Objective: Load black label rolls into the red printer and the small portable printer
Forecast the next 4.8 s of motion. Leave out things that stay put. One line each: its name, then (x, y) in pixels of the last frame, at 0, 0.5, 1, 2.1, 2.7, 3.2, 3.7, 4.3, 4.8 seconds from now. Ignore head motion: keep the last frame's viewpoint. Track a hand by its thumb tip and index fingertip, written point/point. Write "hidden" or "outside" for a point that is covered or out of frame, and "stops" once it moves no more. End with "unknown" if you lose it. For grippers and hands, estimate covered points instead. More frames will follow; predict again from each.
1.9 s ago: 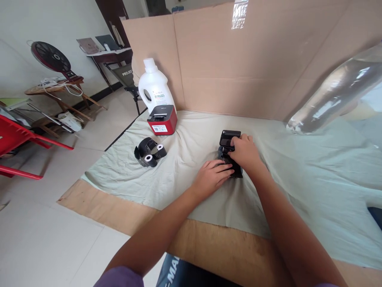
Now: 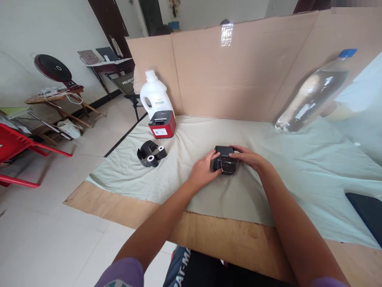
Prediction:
small black portable printer: (224, 159) (223, 160) (256, 143) (308, 148) stops
red label printer with black lid: (162, 125) (162, 125) (162, 125) (162, 125) (163, 125) (202, 115) (230, 147) stops
left hand: (221, 171)/(217, 151) (225, 177)/(214, 150) (256, 161)/(252, 134) (274, 143)/(264, 129) (153, 121)/(156, 124) (189, 118)/(189, 109) (220, 150)/(215, 137) (220, 152)/(219, 142) (219, 152)/(219, 147)
right hand: (229, 155)/(228, 148) (231, 152)/(229, 149) (281, 134)/(263, 135) (372, 140)/(365, 131) unknown

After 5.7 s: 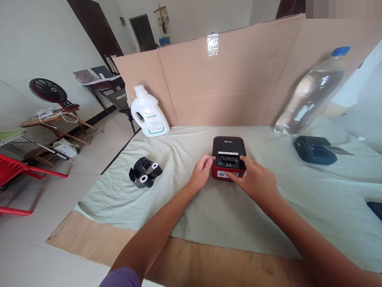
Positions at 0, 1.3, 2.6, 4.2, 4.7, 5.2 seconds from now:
red label printer with black lid: (229, 159) (228, 159) (220, 161) (220, 158) (222, 158) (226, 156)
black label roll with white core: (155, 169) (155, 169) (155, 169) (154, 169) (153, 159) (178, 154)
left hand: (212, 159)/(215, 162) (210, 163)/(215, 158) (208, 163)/(216, 156) (215, 169)/(216, 156) (217, 172)/(216, 157) unknown
right hand: (229, 172)/(240, 162) (244, 149)/(240, 148) unknown

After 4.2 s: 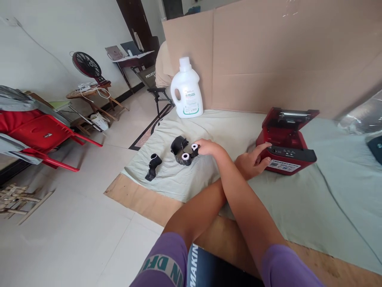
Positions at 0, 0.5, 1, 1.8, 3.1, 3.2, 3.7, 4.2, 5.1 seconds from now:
black label roll with white core: (194, 149) (196, 138) (245, 134) (282, 141) (303, 153) (302, 155) hidden hidden hidden
right hand: (197, 152)/(194, 150) (196, 144)/(194, 141) (245, 141)/(241, 135) (281, 141)/(271, 138) (319, 112)/(309, 117) (316, 118)/(304, 122) (306, 145)/(301, 132) (307, 146)/(303, 133) (310, 153)/(299, 138)

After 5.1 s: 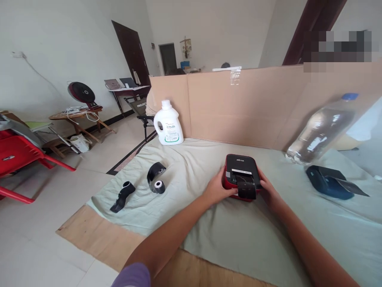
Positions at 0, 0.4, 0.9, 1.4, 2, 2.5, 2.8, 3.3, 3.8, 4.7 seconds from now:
small black portable printer: (329, 182) (329, 182) hidden hidden (329, 181) (273, 176) (234, 179) stops
red label printer with black lid: (241, 176) (229, 166) (172, 148) stops
left hand: (238, 192)/(228, 165) (221, 182)/(220, 156) (164, 156)/(167, 147) (161, 157)/(161, 153) (239, 224)/(243, 206) (239, 226)/(243, 206) (235, 221)/(240, 206) (227, 210)/(219, 217) (221, 169)/(222, 166) (222, 174)/(224, 174)
right hand: (259, 181)/(253, 167) (227, 181)/(235, 159) (166, 155)/(173, 139) (189, 166)/(188, 153) (315, 185)/(353, 189) (267, 183)/(278, 181) (228, 178)/(242, 175) (227, 193)/(247, 177) (236, 195)/(247, 184) (240, 199)/(246, 181)

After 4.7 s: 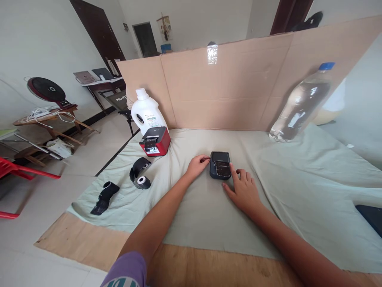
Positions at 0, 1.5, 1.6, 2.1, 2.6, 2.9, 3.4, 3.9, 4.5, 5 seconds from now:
right hand: (226, 182)/(230, 164) (228, 183)/(226, 175) (228, 183)/(225, 175) (229, 184)/(226, 179) stops

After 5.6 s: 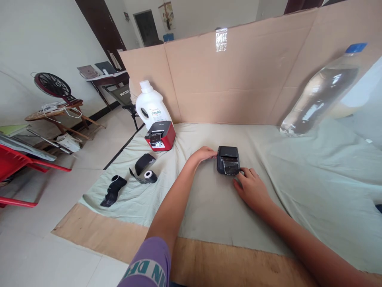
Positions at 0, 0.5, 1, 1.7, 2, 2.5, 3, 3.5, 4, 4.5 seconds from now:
black label roll with white core: hidden hidden hidden (229, 156) (229, 156) (229, 156) (228, 154) (228, 151) (173, 161) (151, 155)
left hand: (217, 156)/(215, 159) (217, 156)/(215, 158) (219, 152)/(217, 154) (221, 147)/(222, 145) (222, 147)/(223, 146) (222, 150)/(224, 150) (226, 155)/(227, 150) (224, 154)/(225, 146) (179, 163)/(172, 159) (158, 158)/(150, 153)
right hand: (237, 180)/(234, 176) (237, 179)/(235, 177) (236, 179)/(235, 177) (236, 179)/(235, 176) (236, 179)/(235, 176) (236, 179)/(235, 175) (237, 179)/(233, 170) (237, 180)/(232, 167) (237, 179)/(231, 164) (236, 178)/(231, 163)

